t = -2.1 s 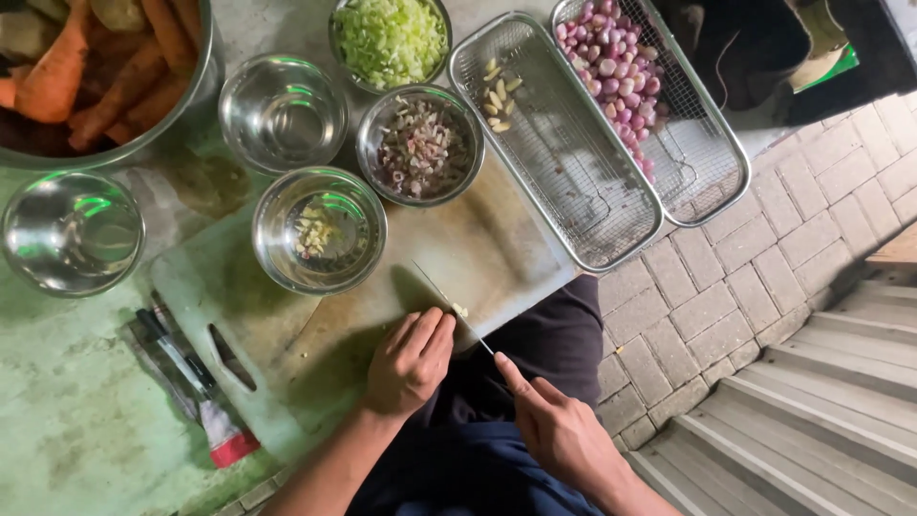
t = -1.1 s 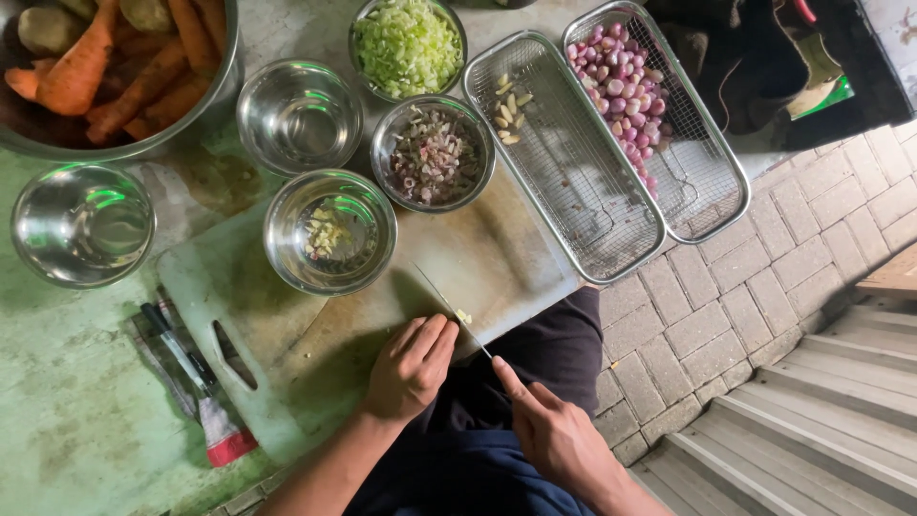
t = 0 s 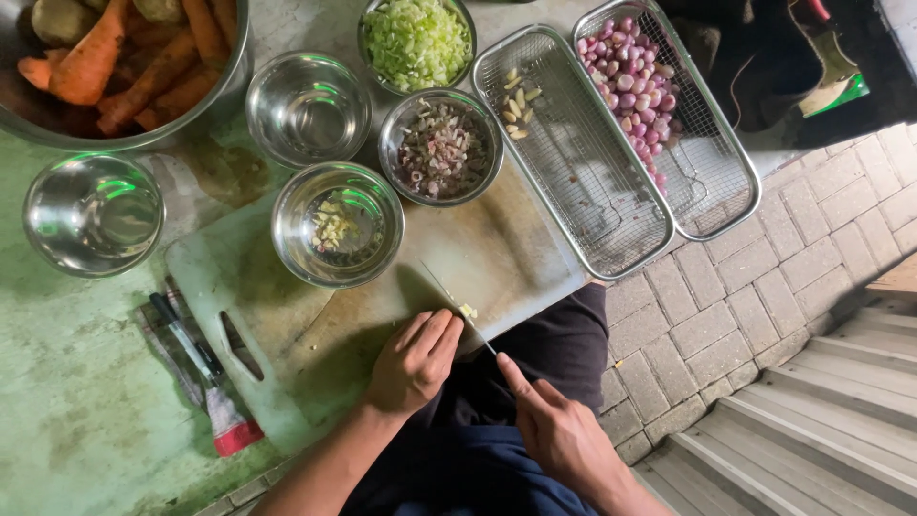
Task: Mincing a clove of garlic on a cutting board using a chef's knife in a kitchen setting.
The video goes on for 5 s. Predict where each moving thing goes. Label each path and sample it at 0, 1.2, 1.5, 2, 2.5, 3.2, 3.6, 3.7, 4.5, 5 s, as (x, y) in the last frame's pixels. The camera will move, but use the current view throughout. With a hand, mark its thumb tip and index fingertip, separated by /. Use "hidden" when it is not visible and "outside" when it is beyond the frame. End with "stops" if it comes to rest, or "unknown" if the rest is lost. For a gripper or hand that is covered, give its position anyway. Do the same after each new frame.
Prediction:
chef's knife: (479, 334) (481, 333) (497, 361) (483, 342) (498, 363) (483, 341) (499, 365) (501, 369) (498, 365) (488, 350)
right hand: (524, 407)/(504, 358) (527, 406)/(508, 362) (542, 438)/(522, 388) (524, 418)/(507, 369) (546, 445)/(524, 391) (527, 416)/(509, 368) (546, 442)/(525, 394) (545, 448)/(526, 396) (544, 442)/(524, 393) (533, 425)/(513, 379)

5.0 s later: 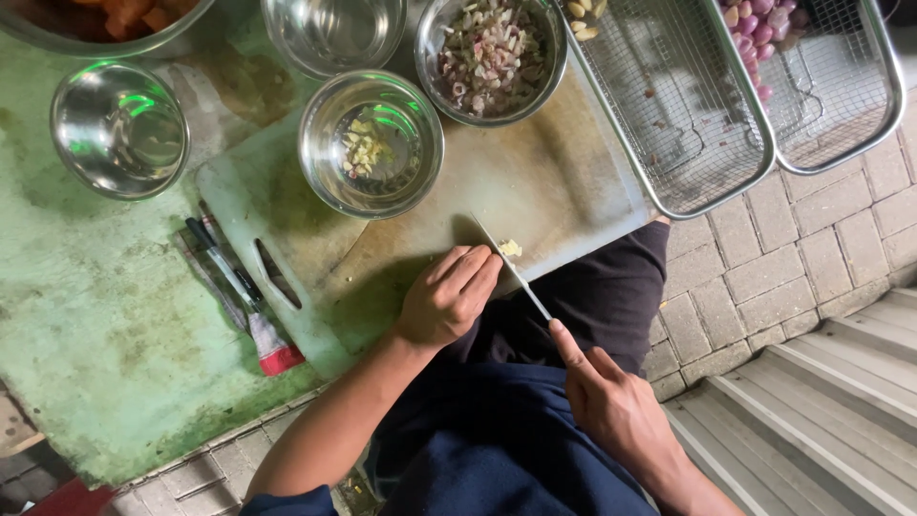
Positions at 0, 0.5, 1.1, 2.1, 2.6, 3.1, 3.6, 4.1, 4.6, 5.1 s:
chef's knife: (532, 294) (541, 310) (531, 291) (531, 293) (543, 317) (535, 299) (542, 315) (538, 302) (541, 314) (543, 307)
right hand: (574, 373)/(557, 326) (585, 389)/(570, 342) (574, 370)/(559, 321) (573, 371)/(557, 324) (586, 397)/(572, 346) (580, 376)/(563, 332) (588, 395)/(570, 345) (579, 383)/(567, 335) (585, 396)/(569, 345) (586, 386)/(569, 338)

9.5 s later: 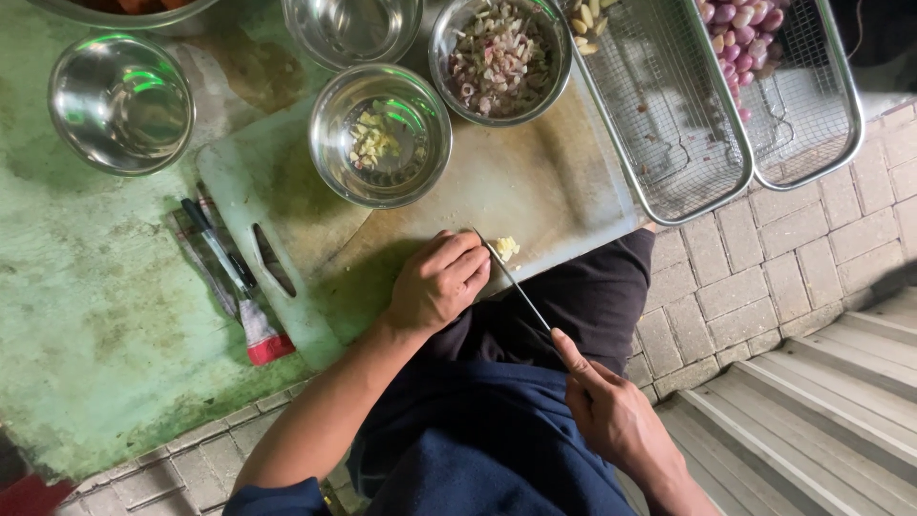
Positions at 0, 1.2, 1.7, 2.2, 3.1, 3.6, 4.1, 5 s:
chef's knife: (532, 307) (576, 314) (590, 319) (633, 317) (598, 311) (561, 302) (543, 308) (550, 308)
left hand: (484, 247)/(484, 260) (520, 274)/(523, 266) (503, 257)/(514, 262) (502, 259)/(511, 264) (510, 253)/(478, 257) (504, 259)/(506, 246) (495, 251)/(503, 247) (503, 249)/(512, 249)
right hand: (573, 386)/(559, 329) (604, 371)/(587, 343) (622, 368)/(599, 349) (664, 384)/(654, 359) (627, 384)/(621, 349) (587, 384)/(584, 339) (572, 391)/(572, 337) (575, 386)/(577, 334)

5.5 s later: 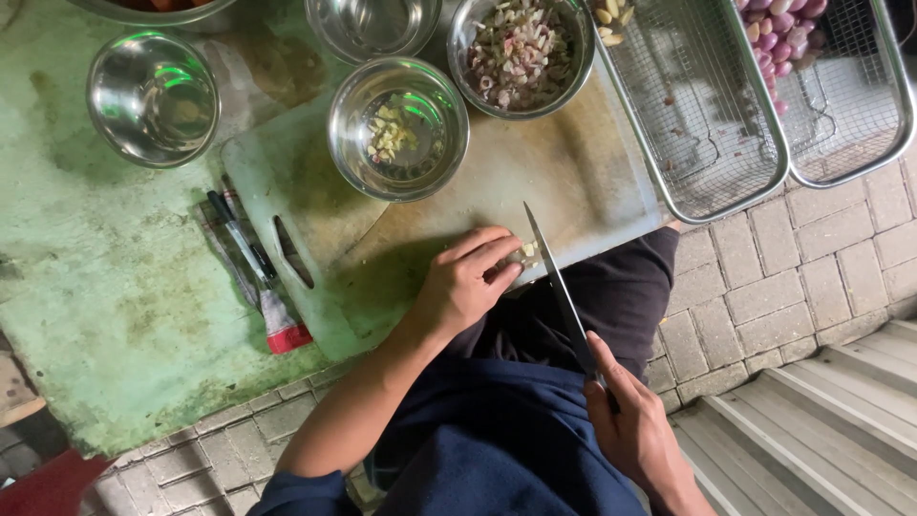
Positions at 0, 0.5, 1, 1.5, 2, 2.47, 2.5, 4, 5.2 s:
chef's knife: (567, 307) (560, 309) (556, 309) (552, 307) (556, 305) (553, 308) (553, 308) (546, 306) (544, 310)
left hand: (516, 259)/(520, 240) (506, 250)/(509, 229) (521, 257)/(522, 234) (510, 250)/(507, 235) (507, 247)/(510, 247) (502, 244)/(511, 249) (502, 244)/(511, 249) (506, 244)/(510, 250) (494, 259)/(497, 265)
right hand: (594, 388)/(594, 336) (589, 391)/(588, 338) (585, 390)/(584, 337) (584, 390)/(583, 337) (588, 393)/(587, 336) (587, 396)/(582, 340) (586, 397)/(582, 340) (584, 393)/(572, 332) (588, 393)/(575, 333)

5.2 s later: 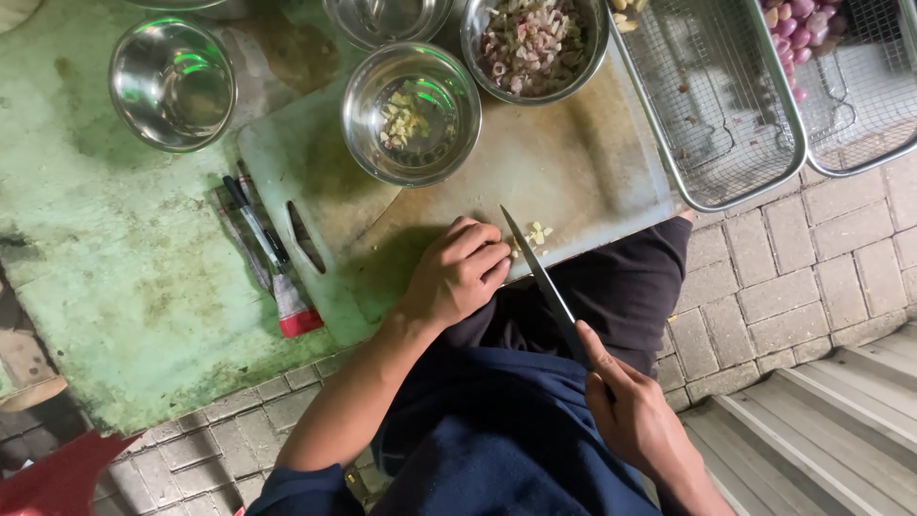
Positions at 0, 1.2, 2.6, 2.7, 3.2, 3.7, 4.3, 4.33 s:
chef's knife: (553, 298) (557, 298) (580, 291) (589, 294) (605, 301) (655, 264) (574, 305) (570, 305)
left hand: (504, 245)/(506, 251) (510, 229)/(514, 229) (522, 245)/(525, 236) (530, 252)/(536, 241) (572, 292)/(593, 253) (438, 182)/(428, 116) (509, 249)/(519, 232) (510, 248)/(520, 229)
right hand: (596, 381)/(584, 321) (592, 381)/(587, 324) (608, 351)/(594, 319) (621, 353)/(601, 326) (634, 352)/(617, 330) (689, 331)/(682, 311) (597, 366)/(591, 323) (591, 362)/(584, 319)

